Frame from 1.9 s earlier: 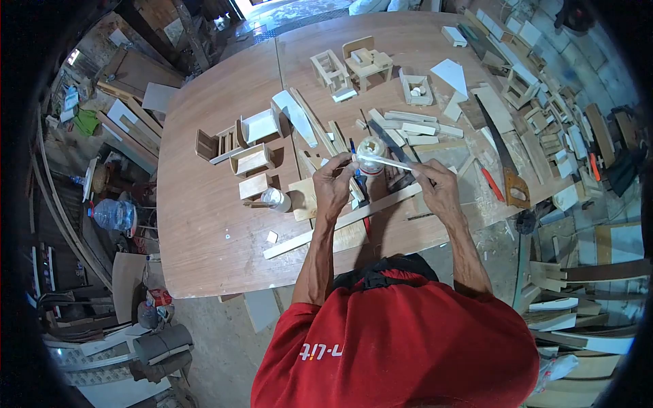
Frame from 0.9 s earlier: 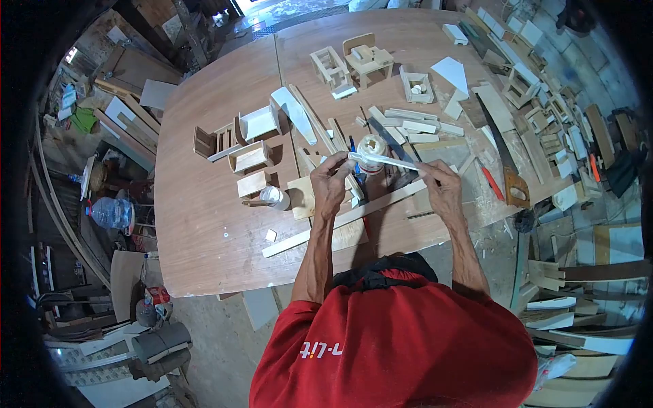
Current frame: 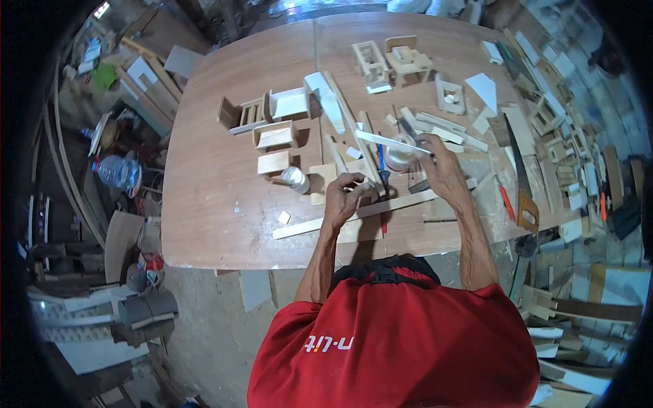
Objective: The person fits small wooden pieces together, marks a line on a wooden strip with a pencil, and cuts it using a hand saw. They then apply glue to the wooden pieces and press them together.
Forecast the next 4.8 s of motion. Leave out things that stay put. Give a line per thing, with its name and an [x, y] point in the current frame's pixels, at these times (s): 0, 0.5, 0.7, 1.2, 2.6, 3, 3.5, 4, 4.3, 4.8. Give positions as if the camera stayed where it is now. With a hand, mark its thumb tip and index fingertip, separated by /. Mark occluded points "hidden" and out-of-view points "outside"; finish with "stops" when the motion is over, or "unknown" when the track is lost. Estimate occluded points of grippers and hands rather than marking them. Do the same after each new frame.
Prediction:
thin flat wooden stick: [392, 143] [300, 171] [299, 172] [298, 174] [427, 143] [422, 140] [411, 134] hidden hidden hidden
small wooden block: [363, 184] [313, 206] hidden hidden [375, 195] [378, 199] hidden hidden hidden hidden
left hand: [366, 187]/[363, 180] [320, 207]/[308, 199] [305, 200]/[281, 187] [313, 198]/[309, 193] [377, 200]/[372, 194] [379, 205]/[376, 200] [392, 196]/[390, 187] [397, 187]/[401, 178] [392, 188]/[395, 177] [391, 188]/[393, 181]
right hand: [424, 153]/[417, 140] [309, 163]/[311, 160] [299, 171]/[305, 167] [305, 169]/[307, 168] [452, 142]/[449, 142] [443, 133]/[442, 131] [411, 139]/[410, 133] [407, 145]/[409, 142] stops

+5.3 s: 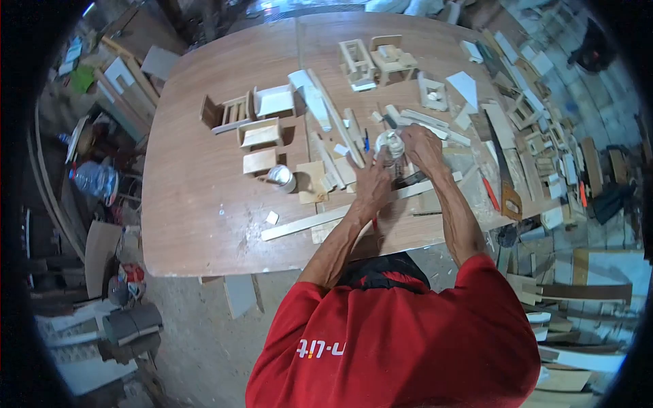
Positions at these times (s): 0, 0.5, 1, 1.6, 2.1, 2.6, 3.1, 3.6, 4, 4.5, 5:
small wooden block: hidden [436, 170] [469, 165] [482, 162] [488, 166] [487, 172] [487, 171] [491, 177] [491, 178] [498, 179] [497, 180]
medium-length wooden strip: hidden [430, 121] [430, 121] [430, 121] [430, 121] [432, 127] [450, 130] [454, 158] stops
short white wooden strip: hidden hidden hidden hidden [448, 114] [448, 114] [448, 114] [439, 117] [427, 117] stops
left hand: [383, 182]/[384, 172] [432, 174]/[432, 168] [464, 170]/[465, 165] [440, 138]/[440, 124] [445, 162]/[447, 154] [425, 134]/[428, 122] [454, 132]/[457, 134] [456, 142]/[456, 132] [445, 128]/[447, 117] [473, 172]/[474, 162] [462, 170]/[463, 156]
right hand: [402, 136]/[406, 135] [452, 173]/[450, 168] [474, 170]/[469, 165] [485, 165]/[481, 163] [491, 167]/[487, 167] [490, 174]/[486, 173] [490, 174]/[487, 173] [495, 179]/[491, 178] [495, 180]/[491, 179] [502, 181]/[498, 180] [499, 182]/[498, 179]

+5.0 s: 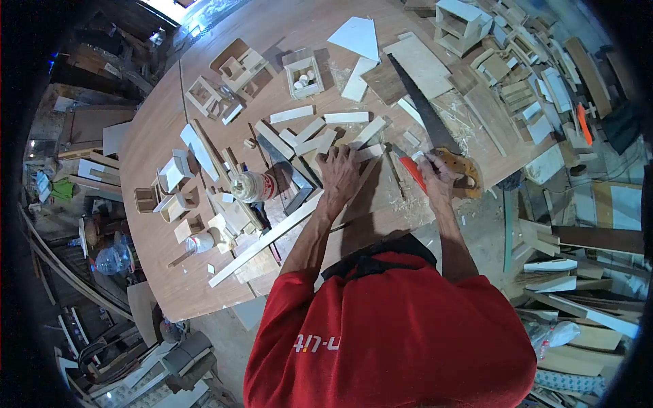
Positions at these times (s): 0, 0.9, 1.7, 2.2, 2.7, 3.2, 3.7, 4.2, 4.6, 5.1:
small wooden block: [418, 156] [380, 155] [377, 156] [377, 156] [386, 147] [385, 148] [381, 153] stops
pale wooden strip: [362, 155] [370, 165] [371, 169] [371, 171] [376, 173] [375, 178] [371, 198] [370, 181] stops
left hand: [356, 165]/[351, 146] [375, 177]/[373, 167] [376, 177]/[378, 169] [378, 179]/[378, 169] [380, 182]/[382, 170] [381, 176]/[383, 172] [368, 167]/[379, 183] [370, 176]/[378, 177] [375, 178]/[379, 176] [376, 176]/[377, 173]
right hand: [421, 159]/[422, 154] [389, 164]/[390, 150] [386, 165]/[385, 152] [386, 165]/[385, 152] [396, 154]/[398, 134] [387, 158]/[387, 140] [383, 165]/[381, 146] stops

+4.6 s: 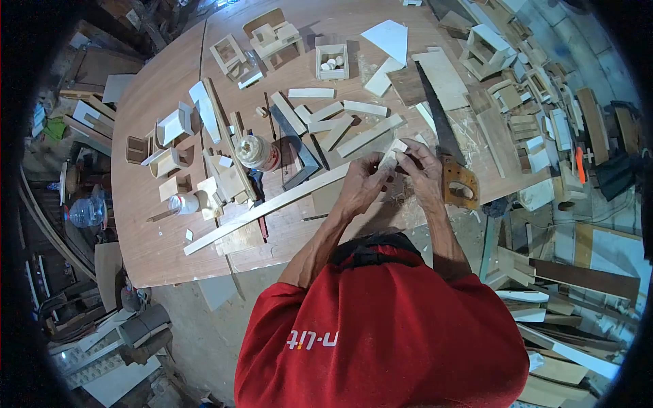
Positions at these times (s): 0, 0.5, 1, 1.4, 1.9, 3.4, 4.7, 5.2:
pale wooden strip: [386, 167] [386, 168] [383, 183] [382, 184] [382, 184] [388, 168] [385, 183] [390, 167]
dark pencil: [316, 217] [316, 217] [316, 217] [316, 217] [316, 217] [316, 217] [413, 193] [415, 195]
left hand: [392, 165]/[393, 165] [393, 163]/[391, 162] [391, 159]/[393, 170] [388, 156]/[393, 169] [387, 159]/[391, 168] [394, 169]/[383, 159] [375, 193]/[383, 179] [388, 183]/[398, 172]
right hand: [399, 156]/[400, 142] [401, 157]/[402, 142] [407, 151]/[403, 141] [404, 161]/[399, 149] [402, 163]/[398, 152] [403, 166]/[405, 146] [404, 195]/[404, 189] [403, 196]/[404, 192]

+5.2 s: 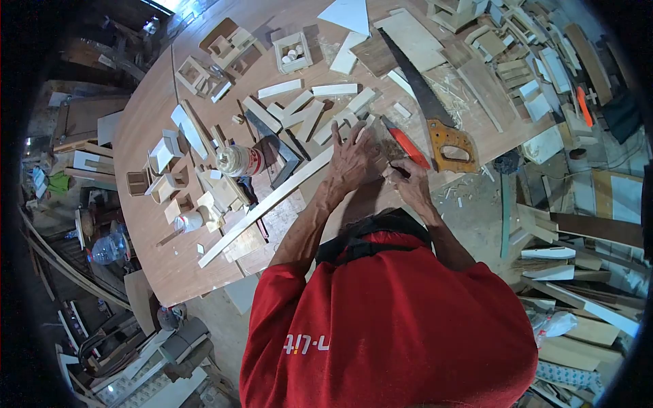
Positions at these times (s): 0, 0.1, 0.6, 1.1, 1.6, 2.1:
dark pencil: [400, 169] [401, 170] [395, 171] [391, 170] [400, 186] hidden
left hand: [370, 162]/[378, 148] [370, 169]/[376, 151] [377, 174]/[371, 153] [376, 174]/[375, 161] [388, 182]/[385, 169] [382, 177]/[380, 165]
right hand: [391, 172]/[391, 167] [391, 170]/[392, 166] [389, 173]/[392, 164] [384, 183]/[391, 164] [392, 195]/[401, 176] [388, 193]/[395, 171]

